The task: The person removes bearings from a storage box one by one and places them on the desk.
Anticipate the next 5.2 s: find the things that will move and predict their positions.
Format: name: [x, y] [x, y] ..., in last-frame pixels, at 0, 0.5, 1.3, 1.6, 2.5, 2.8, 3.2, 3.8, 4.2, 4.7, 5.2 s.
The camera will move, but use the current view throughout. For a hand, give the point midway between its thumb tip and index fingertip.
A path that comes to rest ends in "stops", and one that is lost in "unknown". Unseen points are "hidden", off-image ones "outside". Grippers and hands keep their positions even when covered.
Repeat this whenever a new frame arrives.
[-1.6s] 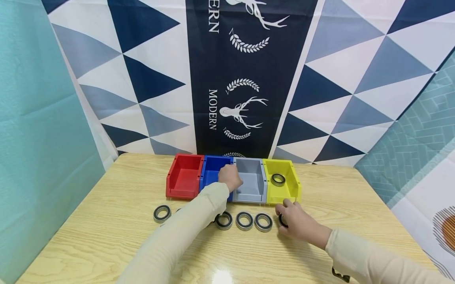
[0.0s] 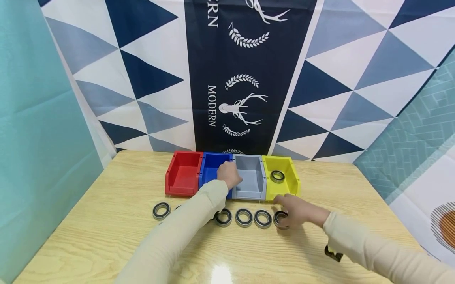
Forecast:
black and silver ring bearing: [277, 176] [277, 176] [277, 176] [277, 176] [279, 178] [278, 180] hidden hidden hidden [277, 178] [279, 185]
right hand: [285, 217] [292, 194] [281, 177] [279, 177] [279, 181] [280, 179] [279, 175] [277, 173] [277, 172] [280, 181] [283, 186]

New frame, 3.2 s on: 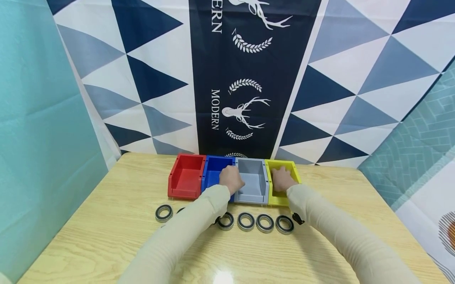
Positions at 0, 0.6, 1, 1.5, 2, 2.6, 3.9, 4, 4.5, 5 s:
black and silver ring bearing: hidden hidden hidden [280, 182] [282, 189] [292, 198] [310, 226] stops
left hand: [248, 182] [249, 182] [249, 182] [248, 183] [248, 182] [249, 182] [249, 181] [247, 180] [215, 201] [217, 205]
right hand: [281, 178] [280, 176] [280, 176] [283, 184] [285, 190] [293, 199] [309, 227] [307, 226] [302, 207] [279, 205]

